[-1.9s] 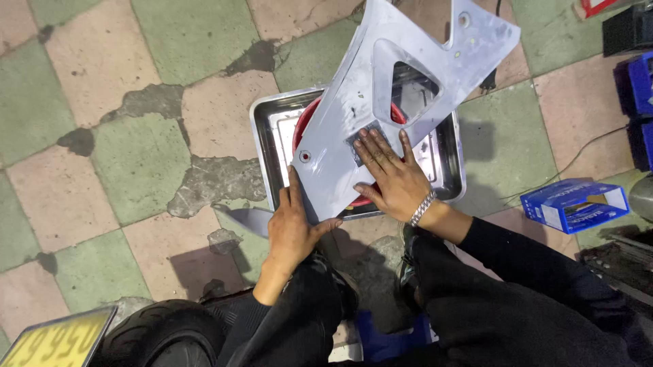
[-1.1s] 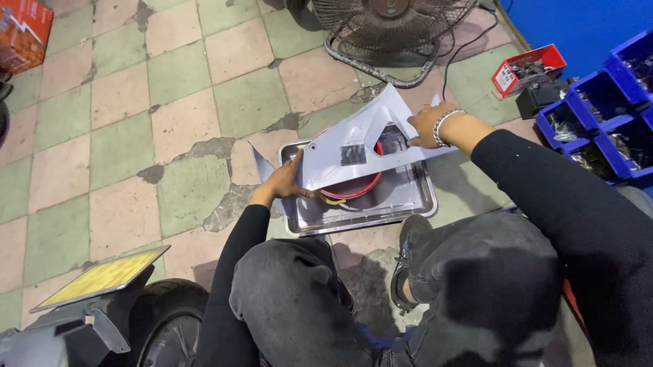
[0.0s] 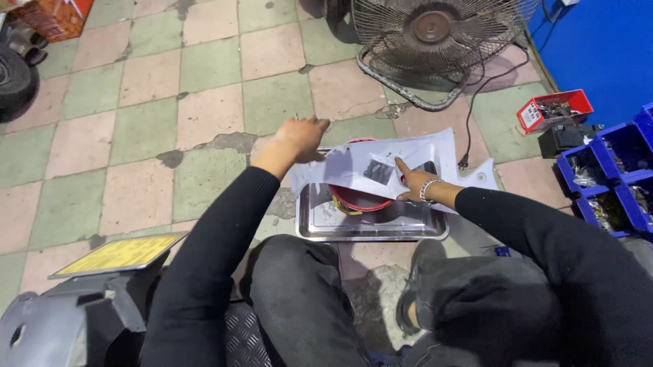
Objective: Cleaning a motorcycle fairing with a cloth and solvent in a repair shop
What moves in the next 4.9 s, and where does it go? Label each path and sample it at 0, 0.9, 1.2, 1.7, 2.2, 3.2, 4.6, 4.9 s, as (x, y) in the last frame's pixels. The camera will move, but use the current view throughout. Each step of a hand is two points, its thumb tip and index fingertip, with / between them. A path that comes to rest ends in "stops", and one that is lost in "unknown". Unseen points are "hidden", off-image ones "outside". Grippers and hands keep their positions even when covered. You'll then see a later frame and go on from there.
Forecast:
small dark gray sandpaper piece: (379, 171) (376, 165) (373, 166) (367, 178) (342, 158) (346, 162) (355, 162) (358, 164)
left hand: (323, 160)/(329, 123) (387, 188)/(384, 167) (387, 190)/(380, 169) (381, 200)/(376, 179) (355, 172)/(350, 156) (363, 180)/(356, 160) (371, 180)/(364, 162) (372, 183)/(368, 163)
right hand: (398, 201)/(397, 159) (387, 202)/(389, 176) (385, 199)/(388, 172) (377, 195)/(392, 165) (377, 193)/(394, 165) (378, 193)/(394, 166) (376, 192)/(409, 155) (376, 191)/(409, 156)

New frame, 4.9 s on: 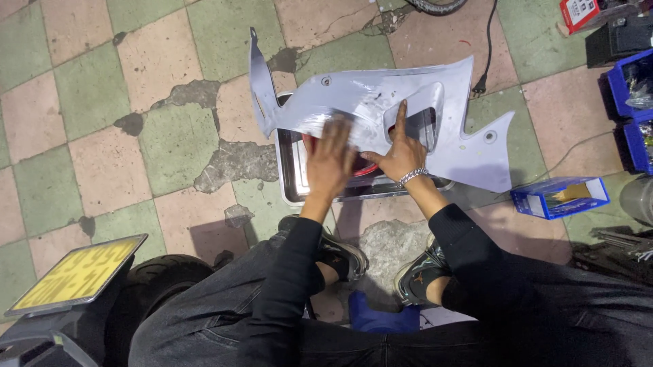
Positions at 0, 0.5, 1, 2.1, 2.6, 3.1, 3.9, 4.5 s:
small dark gray sandpaper piece: (339, 123) (347, 123) (324, 117) (356, 123) (329, 118) (358, 125) (358, 125) (329, 115)
left hand: (359, 147)/(352, 121) (374, 152)/(362, 124) (344, 137)/(334, 113) (379, 149)/(370, 122) (348, 134)/(339, 112) (373, 151)/(371, 124) (371, 151)/(369, 124) (343, 135)/(338, 112)

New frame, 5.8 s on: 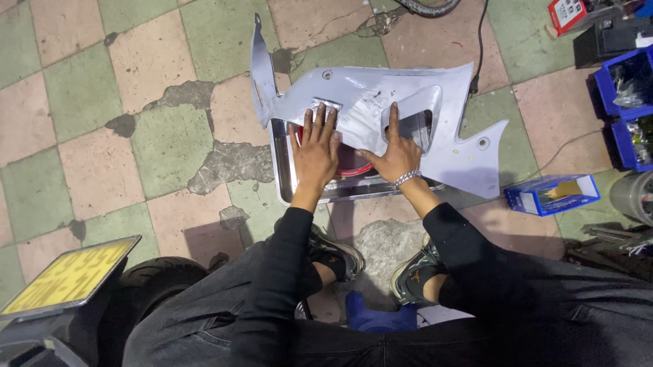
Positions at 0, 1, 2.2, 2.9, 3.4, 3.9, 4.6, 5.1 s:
light gray motorcycle fairing: (382, 104) (382, 104) (382, 104) (381, 104) (382, 104) (384, 107) (388, 103) (397, 94)
small dark gray sandpaper piece: (324, 111) (344, 122) (357, 125) (357, 121) (325, 117) (344, 137) (331, 138) (335, 135)
left hand: (338, 134)/(336, 110) (367, 150)/(357, 122) (372, 153)/(368, 125) (373, 150)/(364, 122) (345, 138)/(331, 115) (353, 152)/(350, 140) (334, 144)/(328, 142) (331, 131)/(324, 131)
right hand: (359, 152)/(396, 104) (363, 153)/(397, 104) (363, 152)/(396, 105) (366, 152)/(395, 105) (358, 152)/(395, 105) (360, 153)/(396, 106) (370, 151)/(399, 105) (383, 143)/(395, 97)

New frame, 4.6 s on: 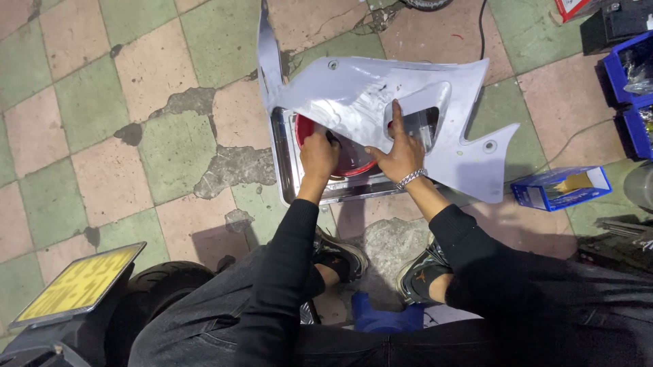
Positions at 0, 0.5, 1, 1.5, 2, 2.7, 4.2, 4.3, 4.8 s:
light gray motorcycle fairing: (385, 100) (393, 90) (385, 97) (389, 98) (388, 101) (378, 101) (355, 118) stops
small dark gray sandpaper piece: (331, 138) (333, 135) (336, 131) (334, 107) (341, 103) (350, 98) (291, 142) (291, 143) (310, 130)
left hand: (334, 143)/(328, 142) (331, 131)/(325, 131) (330, 128)/(335, 126) (329, 109)/(323, 100) (330, 140)/(330, 138) (340, 93)/(339, 84) (284, 147)/(277, 141) (283, 148)/(277, 142) (301, 134)/(296, 125)
right hand: (368, 150)/(396, 101) (381, 141)/(391, 94) (373, 147)/(386, 98) (370, 151)/(388, 103) (371, 152)/(389, 104) (367, 156)/(378, 108) (366, 161)/(363, 117) (364, 162)/(361, 119) (349, 129)/(363, 102)

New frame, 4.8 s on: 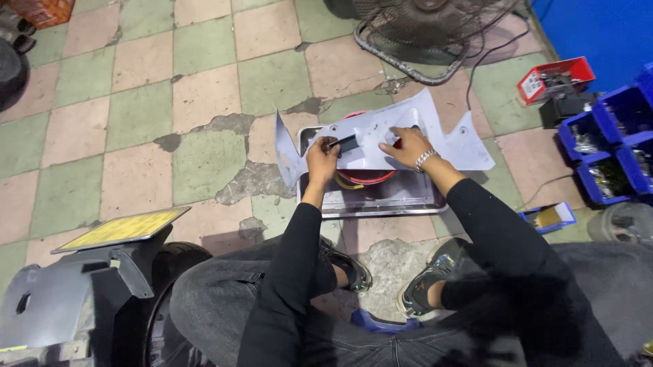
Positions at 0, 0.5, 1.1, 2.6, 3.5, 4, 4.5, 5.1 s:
small dark gray sandpaper piece: (346, 144) (395, 86) (403, 103) (369, 140) (363, 143) (360, 143) (362, 140) (361, 132)
left hand: (339, 146)/(335, 139) (382, 90)/(380, 84) (356, 173)/(355, 141) (362, 170)/(353, 124) (362, 172)/(343, 126) stops
right hand: (380, 145)/(389, 129) (393, 94)/(392, 77) (414, 103)/(401, 97) (371, 152)/(363, 138) (359, 154)/(353, 144) (358, 154)/(351, 145) (362, 153)/(353, 144) (361, 143)/(353, 136)

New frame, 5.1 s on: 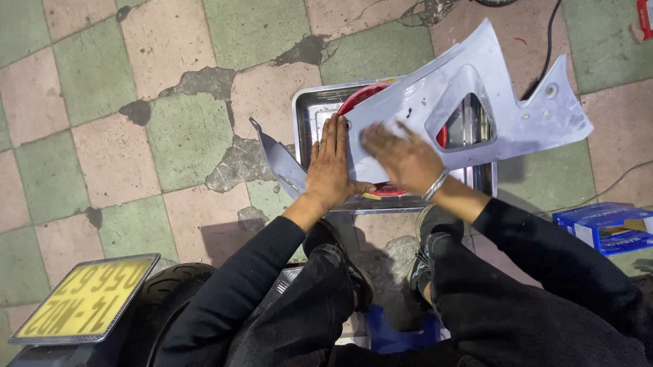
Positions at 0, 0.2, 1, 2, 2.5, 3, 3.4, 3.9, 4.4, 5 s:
light gray motorcycle fairing: (419, 118) (420, 118) (421, 119) (416, 118) (406, 126) (408, 123) (421, 127) (414, 117) (414, 117) (426, 120)
small dark gray sandpaper piece: (372, 137) (400, 105) (375, 116) (385, 112) (381, 116) (374, 121) (398, 111) (376, 123) (354, 135) (394, 98)
left hand: (376, 191)/(342, 120) (376, 192)/(340, 119) (378, 190)/(331, 118) (373, 199)/(324, 124) (368, 200)/(321, 124) (369, 194)/(323, 122) (371, 194)/(324, 122) stops
right hand: (372, 155)/(361, 141) (392, 123)/(386, 104) (371, 131)/(361, 113) (386, 132)/(374, 111) (369, 134)/(370, 113) (367, 139)/(364, 122) (389, 129)/(387, 110) (370, 145)/(368, 133) (349, 157)/(340, 139) (384, 115)/(380, 95)

